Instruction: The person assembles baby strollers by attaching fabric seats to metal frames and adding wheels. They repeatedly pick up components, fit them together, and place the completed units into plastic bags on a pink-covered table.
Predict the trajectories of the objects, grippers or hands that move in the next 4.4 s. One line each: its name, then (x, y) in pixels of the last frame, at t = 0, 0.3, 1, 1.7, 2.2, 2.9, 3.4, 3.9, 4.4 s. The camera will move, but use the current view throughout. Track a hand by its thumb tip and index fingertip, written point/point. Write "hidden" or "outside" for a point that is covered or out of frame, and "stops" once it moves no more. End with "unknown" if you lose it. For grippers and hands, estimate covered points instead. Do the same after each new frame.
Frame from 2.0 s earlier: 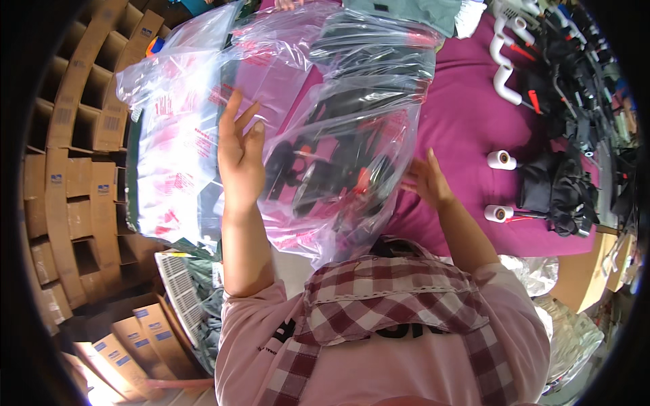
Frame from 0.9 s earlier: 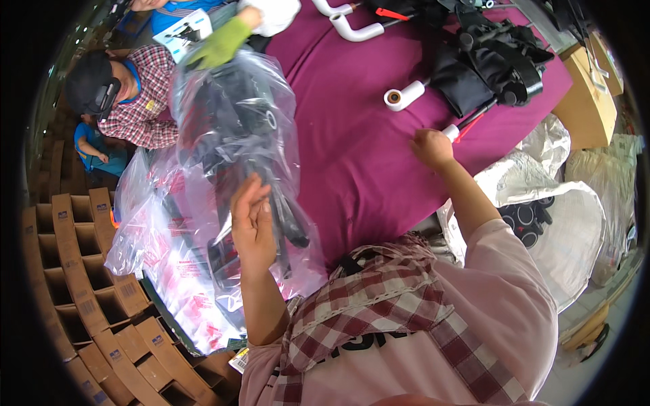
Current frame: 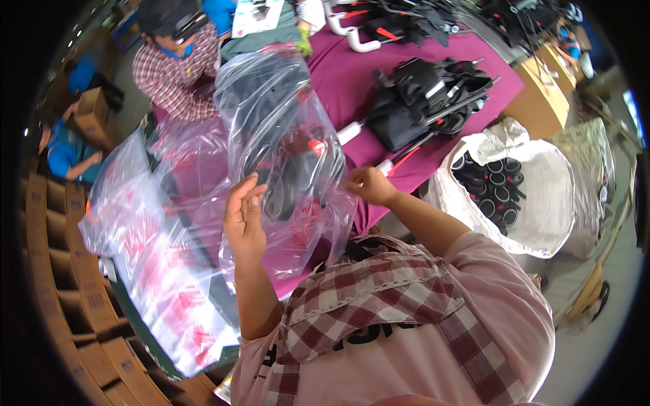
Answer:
folded black stroller frame with white handles: (425, 101) (439, 100) (431, 94) (425, 101) (434, 100) (420, 99) (422, 95) (423, 120) (411, 105)
left hand: (255, 196)/(255, 179) (337, 120)/(342, 103) (401, 102)/(393, 88) (390, 104)/(388, 97) (373, 109)/(371, 102) (385, 107)/(385, 102) (373, 92)/(366, 84) (294, 220)/(306, 220) (291, 163)/(296, 167)
right hand: (351, 182)/(355, 180) (386, 122)/(394, 122) (384, 177)/(386, 174) (379, 179)/(382, 176) (369, 193)/(368, 191) (378, 191)/(382, 187) (369, 176)/(370, 172) (480, 101)/(485, 99) (472, 116)/(468, 122)

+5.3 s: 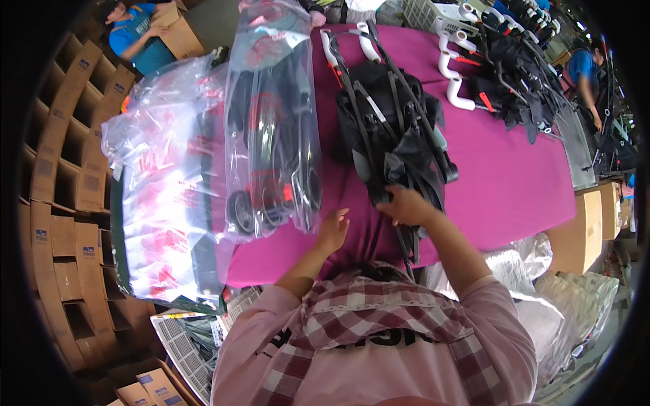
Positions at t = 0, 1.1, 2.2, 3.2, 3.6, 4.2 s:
folded black stroller frame with white handles: (391, 132) (416, 129) stops
grey-green fabric canopy with tag: hidden outside outside outside outside (163, 366)
left hand: (346, 220)/(344, 209) (322, 342)/(310, 341) (300, 365)/(301, 368) outside outside (185, 366)/(181, 373)
right hand: (381, 206)/(388, 194) outside (222, 315)/(222, 315) (249, 347)/(250, 346) (265, 337)/(264, 335) (284, 315)/(285, 312)

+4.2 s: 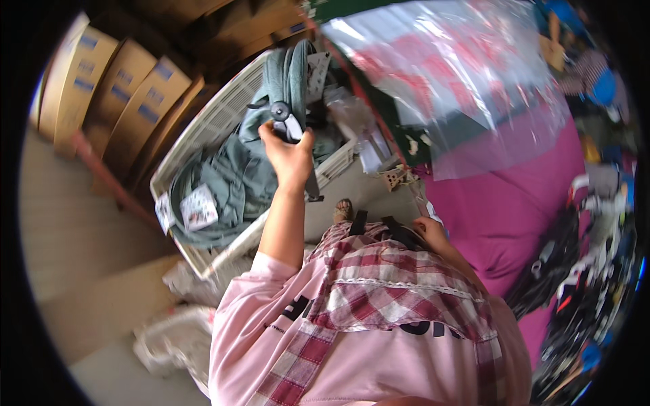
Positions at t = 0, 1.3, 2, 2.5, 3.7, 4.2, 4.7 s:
grey-green fabric canopy with tag: (286, 91) (545, 279) (518, 222) (572, 239) (576, 253) (583, 236) (585, 219)
left hand: (305, 130)/(277, 123) (521, 194)/(527, 195) (472, 164)/(461, 158) (542, 179)/(545, 152) (553, 233)/(556, 203) (579, 221)/(583, 206) (591, 197)/(587, 190)
right hand: (414, 226)/(413, 225) (533, 311)/(536, 293) (508, 282)/(500, 282) (560, 303)/(561, 313) (565, 281)/(570, 289) (579, 258)/(581, 255) (592, 238)/(592, 240)

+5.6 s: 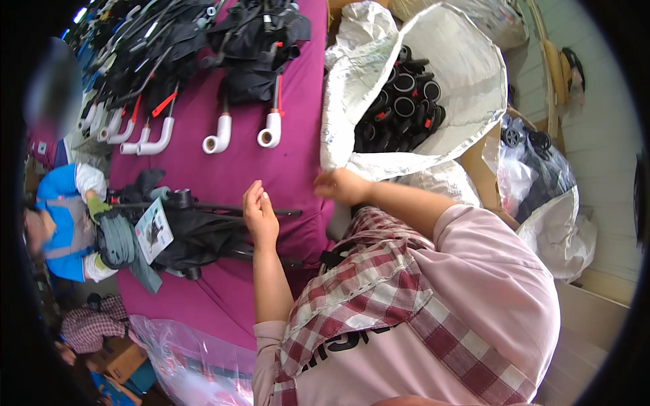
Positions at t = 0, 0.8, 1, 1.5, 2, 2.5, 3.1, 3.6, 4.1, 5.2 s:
folded black stroller frame with white handles: (193, 233) (193, 233) (193, 233) (193, 233) (193, 233) (193, 233) (193, 233) (193, 233) (193, 233) (197, 259)
black double wheel unit: hidden hidden hidden hidden hidden (334, 106) (273, 239) (241, 200) (284, 202) (287, 235)
black double wheel unit: hidden hidden hidden hidden hidden (362, 135) (290, 324) (263, 358) (237, 315) (261, 294)
left hand: (264, 193)/(260, 182) (304, 120)/(288, 96) (301, 126)/(286, 113) (305, 118)/(289, 110) (310, 128)/(294, 115) (286, 243)/(275, 238) (314, 267)/(287, 261) (277, 317)/(256, 329) (251, 314)/(249, 312) (272, 293)/(251, 300)
right hand: (318, 195)/(318, 186) (399, 111)/(403, 111) (405, 93)/(416, 97) (411, 90)/(419, 90) (391, 146)/(386, 137) (346, 123)/(345, 102) (279, 249)/(271, 251) (251, 224)/(231, 204) (266, 185)/(257, 168) (302, 247)/(288, 236)

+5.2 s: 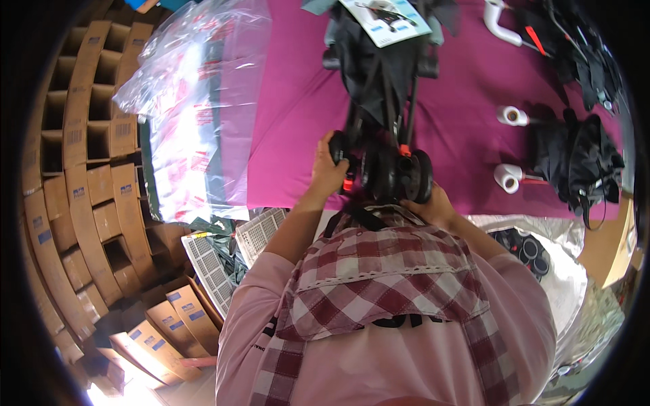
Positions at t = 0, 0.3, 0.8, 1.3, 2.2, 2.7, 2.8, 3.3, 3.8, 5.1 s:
folded black stroller frame with white handles: (381, 71) (385, 74) (369, 61) stops
black double wheel unit: (408, 177) (413, 177) (385, 180) stops
black double wheel unit: (351, 162) (332, 161) stops
clear plastic bag with red print: (203, 112) (203, 112) (193, 125) (235, 167) (192, 200) (177, 261) (174, 273) (225, 239) (160, 348) (225, 237)
left hand: (344, 160)/(332, 133) (324, 143)/(295, 124) (275, 156)/(275, 148) (213, 238)/(205, 232) (251, 216)/(245, 208) (239, 243)/(233, 233) (240, 254)/(238, 250) (262, 264)/(259, 259) (183, 364)/(175, 362) (183, 242)/(165, 227)
right hand: (403, 205)/(410, 184) (405, 204)/(416, 181) (352, 142)/(349, 123) (279, 185)/(275, 181) (252, 162)/(229, 149) (221, 226)/(194, 213) (206, 207)/(177, 199) (241, 149)/(244, 140) (122, 341)/(117, 344) (294, 248)/(292, 233)

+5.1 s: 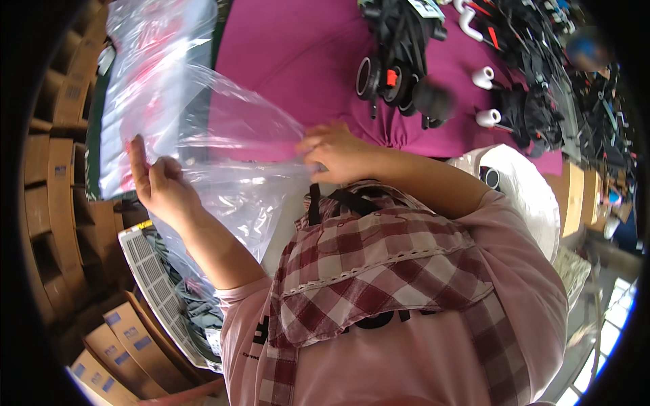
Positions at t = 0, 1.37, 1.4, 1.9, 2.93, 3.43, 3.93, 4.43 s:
clear plastic bag with red print: (223, 167) (382, 82) (381, 80) (348, 37) outside stops
folded black stroller frame with white handles: (528, 117) (528, 117) (528, 117) (528, 117) (528, 117) (526, 118) (510, 115) (489, 102)
left hand: (162, 160)/(137, 138) outside outside outside (336, 62)/(342, 53) (381, 60)/(385, 59) (310, 72)/(318, 72) (485, 71)/(491, 57)
right hand: (318, 182)/(313, 166) (436, 54)/(435, 51) (434, 48)/(433, 46) (415, 10)/(411, 17) (408, 71)/(410, 69) (471, 119)/(471, 121) (440, 110)/(439, 116) (428, 105)/(433, 112)

